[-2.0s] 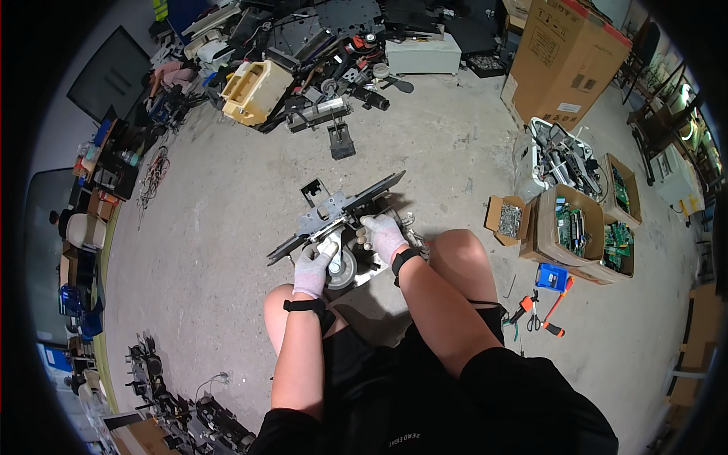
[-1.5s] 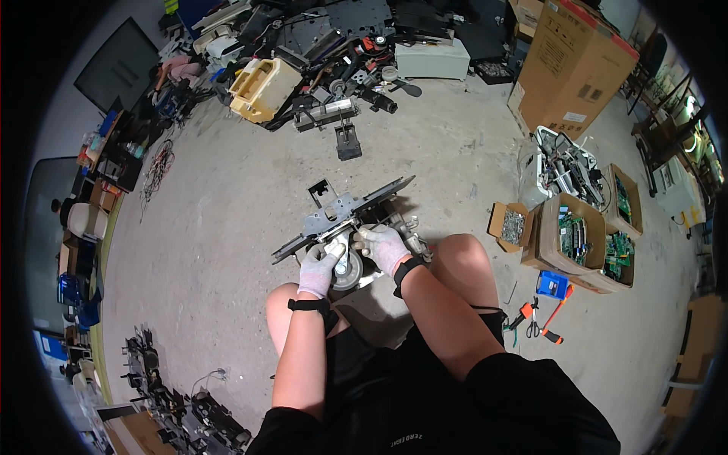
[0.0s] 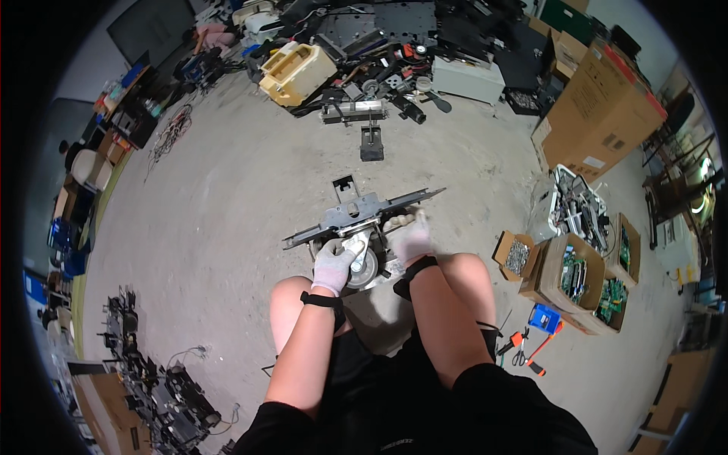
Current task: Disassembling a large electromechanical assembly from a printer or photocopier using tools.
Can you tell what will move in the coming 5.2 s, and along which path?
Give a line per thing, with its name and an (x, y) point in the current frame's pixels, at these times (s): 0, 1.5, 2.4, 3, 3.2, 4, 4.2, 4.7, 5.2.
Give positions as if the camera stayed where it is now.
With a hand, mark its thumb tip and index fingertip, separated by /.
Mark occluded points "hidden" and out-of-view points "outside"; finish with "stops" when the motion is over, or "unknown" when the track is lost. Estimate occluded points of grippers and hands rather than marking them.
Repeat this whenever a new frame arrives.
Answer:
left hand: (359, 245)/(352, 243) (378, 276)/(360, 257) (360, 250)/(354, 244) (361, 257)/(354, 251) (370, 257)/(358, 249) (358, 253)/(350, 248) stops
right hand: (424, 206)/(412, 221) (388, 277)/(383, 251) (368, 251)/(378, 246) (372, 258)/(375, 252) (377, 253)/(380, 250) (391, 227)/(384, 237) (387, 228)/(380, 237) (386, 228)/(380, 235) (380, 228)/(377, 235)

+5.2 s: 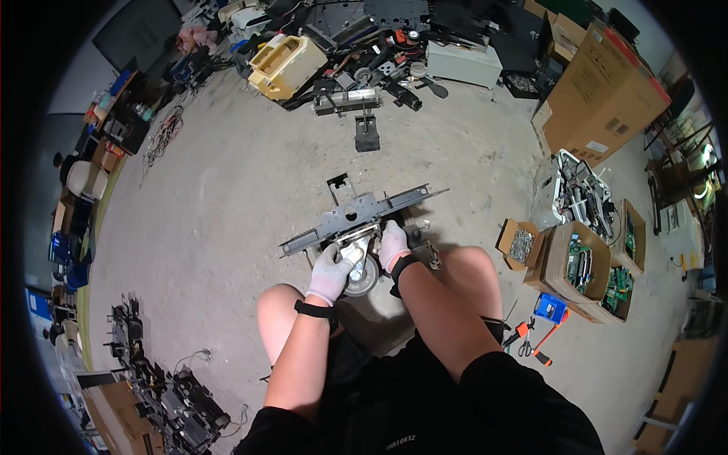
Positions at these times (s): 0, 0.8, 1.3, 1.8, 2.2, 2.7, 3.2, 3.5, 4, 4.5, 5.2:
hex key: hidden hidden hidden (366, 235) (373, 243) (409, 233) (403, 230) (403, 229) (351, 245) (349, 258) (349, 259)
left hand: (359, 251)/(352, 244) (370, 238)/(365, 243) (369, 238)/(364, 236) (362, 242)/(359, 233) (368, 243)/(360, 235) (368, 245)/(361, 237) (365, 244)/(360, 241) (365, 244)/(358, 241) (362, 246)/(356, 238) (364, 252)/(357, 239) (365, 251)/(359, 240)
right hand: (386, 221)/(383, 229) (388, 238)/(388, 226) (382, 247)/(382, 233) (363, 255)/(363, 228) (379, 252)/(370, 238) (402, 235)/(399, 235) (418, 215)/(411, 216) (418, 215)/(409, 218) (367, 255)/(357, 243) (363, 263)/(354, 252) (365, 262)/(356, 253)

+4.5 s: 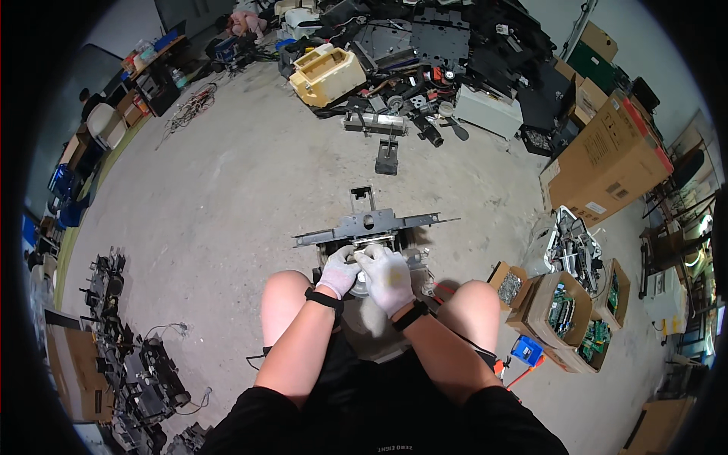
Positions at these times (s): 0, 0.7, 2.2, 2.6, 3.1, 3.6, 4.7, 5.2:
hex key: (354, 260) (354, 261) (369, 251) (390, 257) (389, 257) (390, 257) (393, 268) (399, 267)
left hand: (363, 261)/(359, 249) (365, 260)/(361, 249) (384, 248)/(378, 241) (377, 234)/(379, 248) (374, 234)/(372, 245) (372, 232)/(370, 239) (391, 241)/(384, 236) (392, 239)/(386, 237)
right hand: (365, 267)/(359, 255) (367, 266)/(360, 257) (386, 248)/(388, 240) (389, 255)/(390, 253) (392, 272)/(385, 278) (394, 275)/(385, 281) (386, 286)/(395, 277) (394, 284)/(402, 276)

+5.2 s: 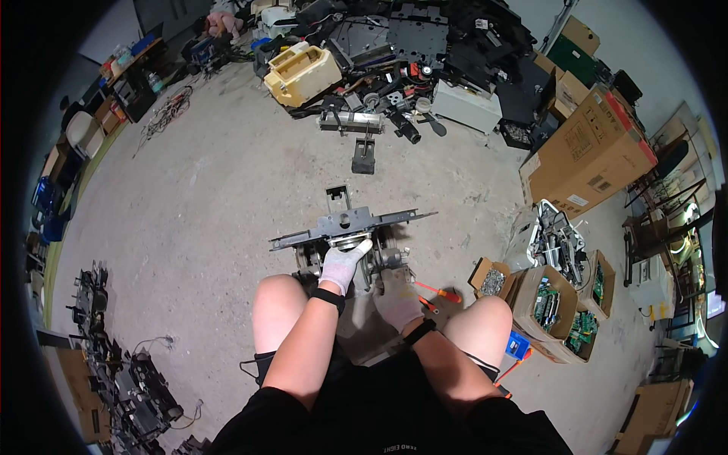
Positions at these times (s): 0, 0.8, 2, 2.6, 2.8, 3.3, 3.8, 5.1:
left hand: (369, 244)/(364, 241) (372, 244)/(370, 238) (343, 226)/(360, 228) (230, 226)/(286, 210) (204, 234)/(278, 206) (327, 255)/(314, 216) (351, 250)/(340, 222) (363, 240)/(361, 226)
right hand: (375, 289)/(382, 280) (375, 287)/(377, 280) (375, 293)/(375, 285) (379, 281)/(383, 276) (378, 279)/(384, 279) (380, 284)/(374, 290) (365, 287)/(368, 297) (375, 284)/(365, 294)

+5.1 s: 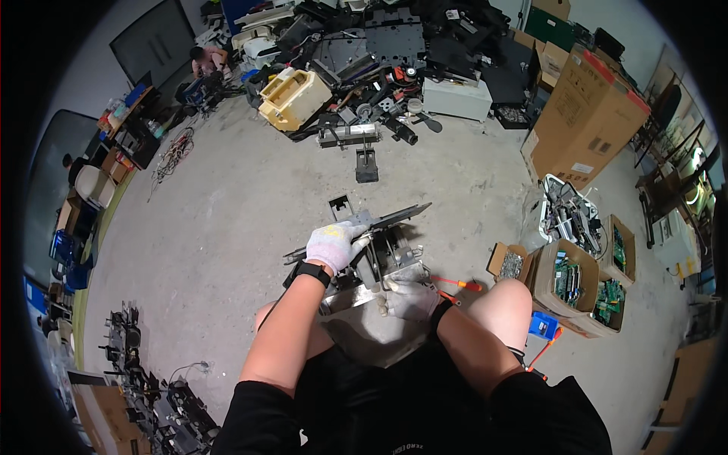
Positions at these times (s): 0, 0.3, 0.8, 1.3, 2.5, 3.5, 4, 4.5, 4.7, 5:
right hand: (387, 281)/(378, 292) (382, 284)/(395, 283) (385, 286)/(388, 281) (388, 288)/(372, 290) (390, 289)/(387, 293) (385, 284)/(389, 286) (387, 274)/(378, 275) (386, 273)/(383, 275) (387, 265)/(383, 265) (383, 257)/(379, 258)

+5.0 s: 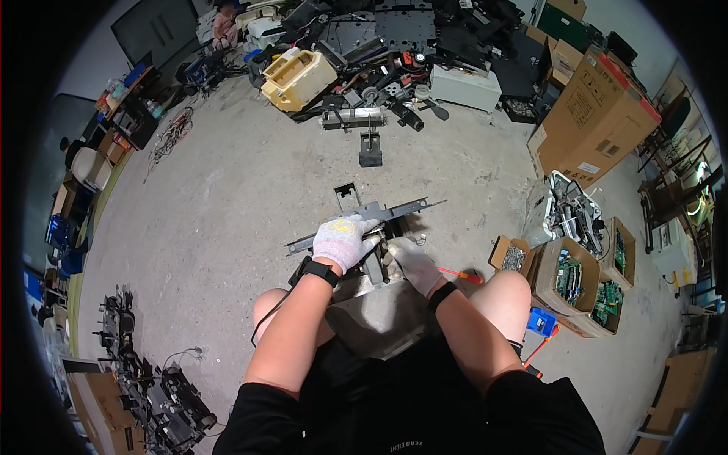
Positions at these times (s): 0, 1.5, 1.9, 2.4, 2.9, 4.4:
hex key: (384, 246) (628, 281) (432, 198) (376, 238) (374, 235) (378, 255)

